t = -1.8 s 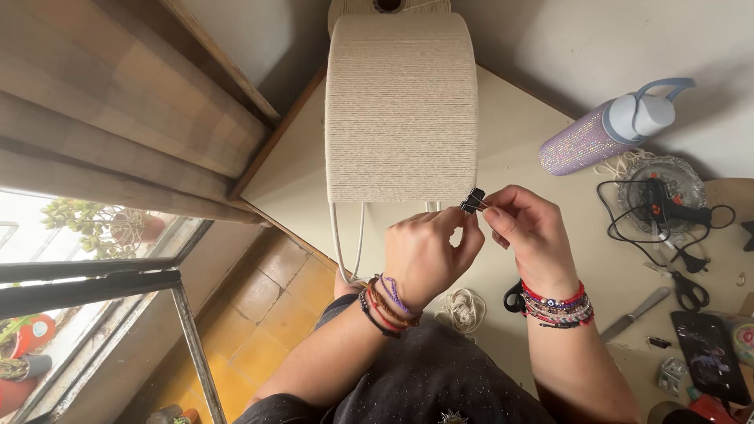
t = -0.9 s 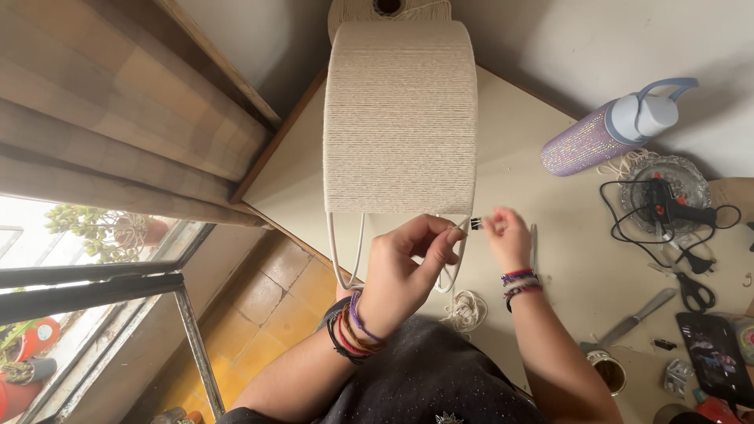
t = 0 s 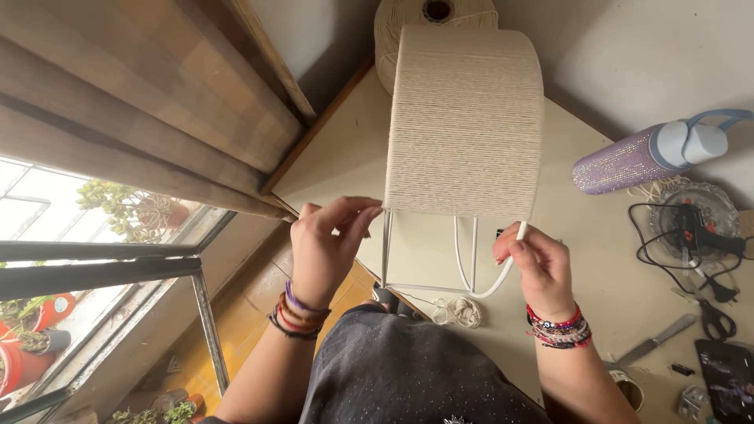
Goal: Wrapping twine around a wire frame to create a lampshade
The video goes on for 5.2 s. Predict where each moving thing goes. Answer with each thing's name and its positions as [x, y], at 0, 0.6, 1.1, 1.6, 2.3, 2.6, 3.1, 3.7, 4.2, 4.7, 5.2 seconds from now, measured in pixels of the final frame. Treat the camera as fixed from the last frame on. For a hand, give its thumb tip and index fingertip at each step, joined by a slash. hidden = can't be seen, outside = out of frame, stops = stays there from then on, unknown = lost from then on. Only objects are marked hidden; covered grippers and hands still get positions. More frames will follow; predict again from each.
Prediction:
small loose ball of twine: [462, 312] [455, 301] [404, 263] [396, 260] [380, 255] [371, 251] stops
cream twine strand: [382, 208] [451, 228] [536, 230] [444, 258] [375, 215] [373, 202] [438, 228] [496, 220] [541, 224] [420, 266] [483, 282]
left hand: [380, 208]/[379, 202] [449, 208]/[442, 222] [388, 225]/[376, 228] [419, 247]/[438, 255] [361, 219]/[366, 221] [360, 195]/[367, 196] [433, 213]/[432, 216] [349, 181]/[331, 161] [387, 242]/[404, 256] [410, 245]/[415, 261] [357, 212]/[359, 227]
right hand: [514, 240]/[501, 261] [496, 232]/[471, 203] [560, 229]/[550, 236] [473, 275]/[451, 260] [525, 270]/[525, 249] [480, 240]/[456, 233] [515, 232]/[462, 216] [506, 210]/[520, 231] [559, 227]/[538, 234] [425, 299]/[404, 288] [583, 273]/[597, 271]

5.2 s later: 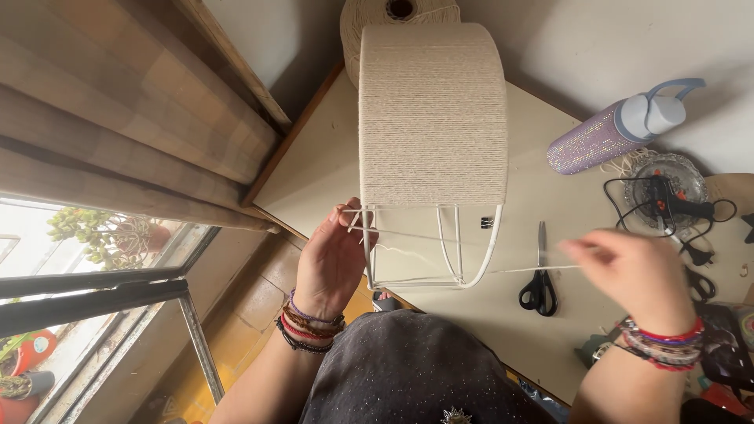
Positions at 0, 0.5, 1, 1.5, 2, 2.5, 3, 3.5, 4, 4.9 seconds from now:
cream twine strand: [471, 269] [353, 197] [427, 214] [404, 210] [416, 201] [440, 293] [442, 278] [412, 272] [412, 270] [426, 231]
left hand: [340, 212]/[344, 227] [337, 197]/[346, 202] [432, 209]/[432, 222] [366, 242]/[362, 225] [411, 286]/[402, 299] [426, 306]/[412, 313] [395, 287]/[407, 315] [336, 250]/[346, 279] [349, 259]/[351, 277] [380, 225]/[358, 186]
right hand: [567, 249]/[580, 246] [482, 219]/[463, 219] [471, 230]/[407, 199] [469, 206]/[440, 211] [465, 207]/[461, 222] [469, 214]/[454, 223] [467, 212]/[446, 214] [469, 212]/[450, 218] [471, 211]/[449, 213] [474, 213]/[463, 212]

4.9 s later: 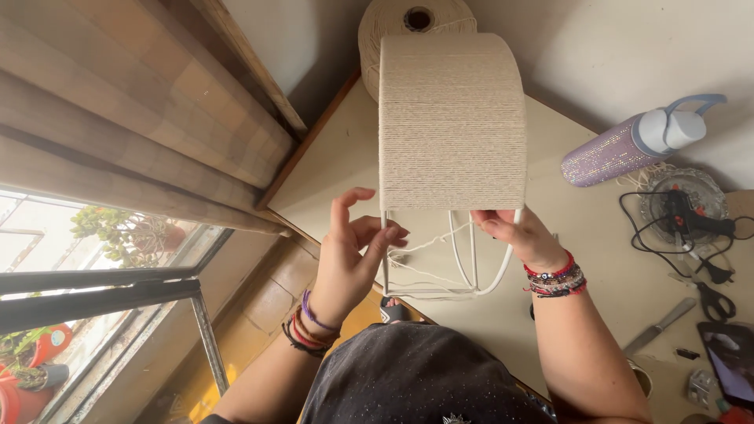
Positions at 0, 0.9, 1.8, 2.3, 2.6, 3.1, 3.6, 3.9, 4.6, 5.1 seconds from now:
cream twine strand: [436, 239] [448, 244] [366, 206] [444, 221] [334, 194] [439, 293] [527, 210] [453, 237] [368, 225] [366, 201]
left hand: [391, 233]/[371, 194] [427, 255]/[426, 265] [353, 194]/[359, 198] [446, 217]/[444, 232] [203, 171]/[218, 184] [373, 222]/[368, 195] [399, 245]/[385, 266] [427, 246]/[427, 265] [343, 224]/[349, 237] [364, 190]/[357, 194]
right hand: [484, 223]/[473, 221] [410, 287]/[399, 276] [494, 236]/[482, 245] [492, 223]/[441, 192] [491, 211]/[469, 203] [498, 208]/[504, 219] [553, 213]/[533, 211] [429, 282]/[407, 251] [491, 236]/[495, 238] [479, 235]/[466, 232]

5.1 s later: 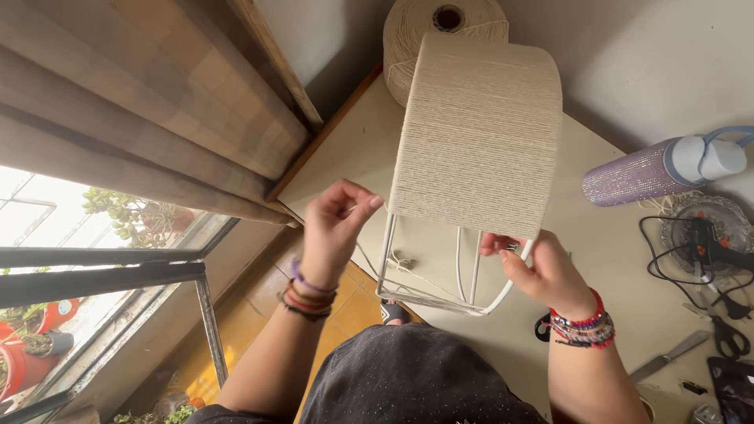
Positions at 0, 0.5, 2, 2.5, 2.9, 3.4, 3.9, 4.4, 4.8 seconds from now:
twine-wrapped wire lampshade frame: [474, 159] [484, 157] [477, 161] [478, 157] [479, 153] [477, 164] [474, 171] stops
cream twine strand: [383, 206] [434, 221] [430, 250] [437, 250] [441, 279] [438, 289] [445, 299] [437, 299] [429, 291]
left hand: [383, 195]/[374, 198] [434, 224]/[432, 233] [537, 347]/[508, 330] [524, 315]/[522, 323] [436, 300]/[438, 293] [443, 328]/[453, 311] [453, 326]/[455, 321] [464, 338]/[464, 335] [458, 329]/[456, 321]
right hand: [498, 253]/[484, 248] [526, 265]/[440, 222] [506, 263]/[449, 235] [512, 258]/[459, 241] [505, 254]/[461, 226] [509, 257]/[464, 222] [502, 270]/[465, 243] [499, 270]/[454, 248] [498, 268]/[447, 241]

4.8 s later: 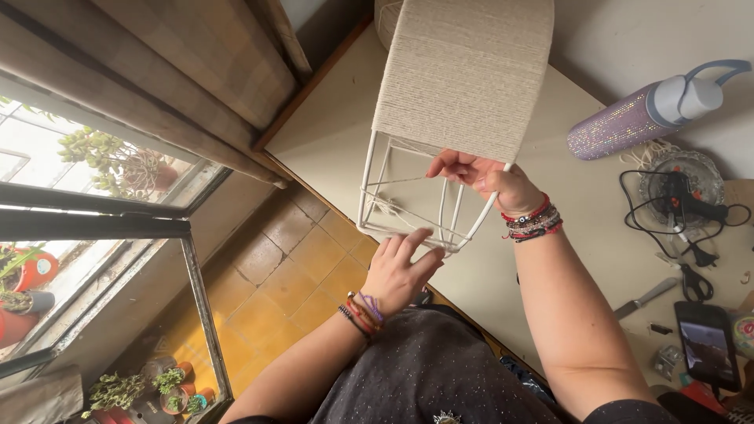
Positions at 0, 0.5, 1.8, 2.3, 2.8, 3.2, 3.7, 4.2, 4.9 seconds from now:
cream twine strand: [412, 220] [418, 235] [409, 215] [437, 257] [413, 227] [434, 253] [431, 248] [420, 217] [402, 195]
left hand: [439, 257]/[438, 251] [408, 254]/[418, 258] [403, 254]/[402, 237] [432, 274]/[423, 272] [461, 284]/[452, 261] [410, 273]/[395, 284] [417, 274]/[416, 271] [386, 227]/[380, 252] [335, 225]/[332, 229]
right hand: [479, 192]/[431, 170] [478, 186]/[438, 165] [481, 185]/[443, 163] [479, 185]/[446, 166] [479, 183]/[446, 159] [477, 181]/[444, 157] [476, 184]/[444, 159] [473, 189]/[446, 165] [475, 193]/[448, 165]

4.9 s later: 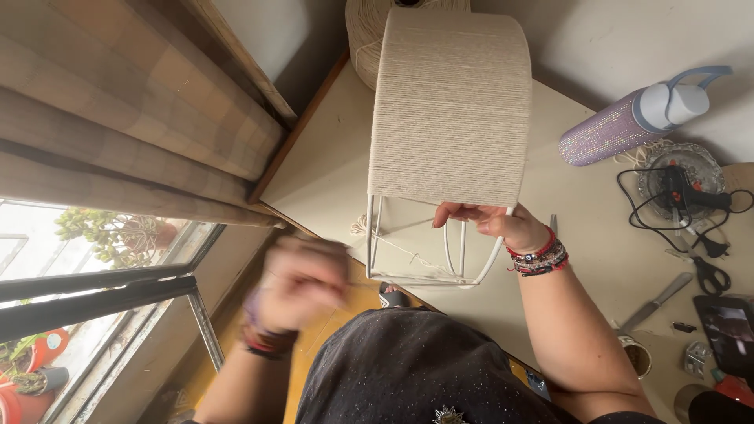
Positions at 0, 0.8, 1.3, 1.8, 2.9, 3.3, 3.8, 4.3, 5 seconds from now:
twine-wrapped wire lampshade frame: [449, 134] [447, 135] [450, 132] [435, 148] [428, 147] [431, 142] [434, 135] [437, 127] [442, 126]
black binder clip: hidden [501, 214] [501, 214] [501, 214] [501, 214] [501, 214] [501, 214] [501, 214] [512, 195]
cream twine strand: [406, 251] [509, 218] [522, 235] [477, 245] [477, 242] [439, 254] [446, 235] [449, 230] [461, 231]
left hand: [345, 307]/[341, 303] [381, 213]/[393, 214] [378, 216]/[380, 224] [467, 241]/[483, 232] [486, 295]/[484, 287] [434, 229]/[441, 221] [423, 196]/[417, 203] stops
right hand: [478, 232]/[447, 207] [521, 219]/[506, 221] [553, 208]/[534, 209] [460, 269]/[454, 257] [459, 254]/[466, 271] [460, 252]/[454, 260] [474, 238]/[466, 240] [504, 229]/[505, 230] [522, 203]/[524, 210]

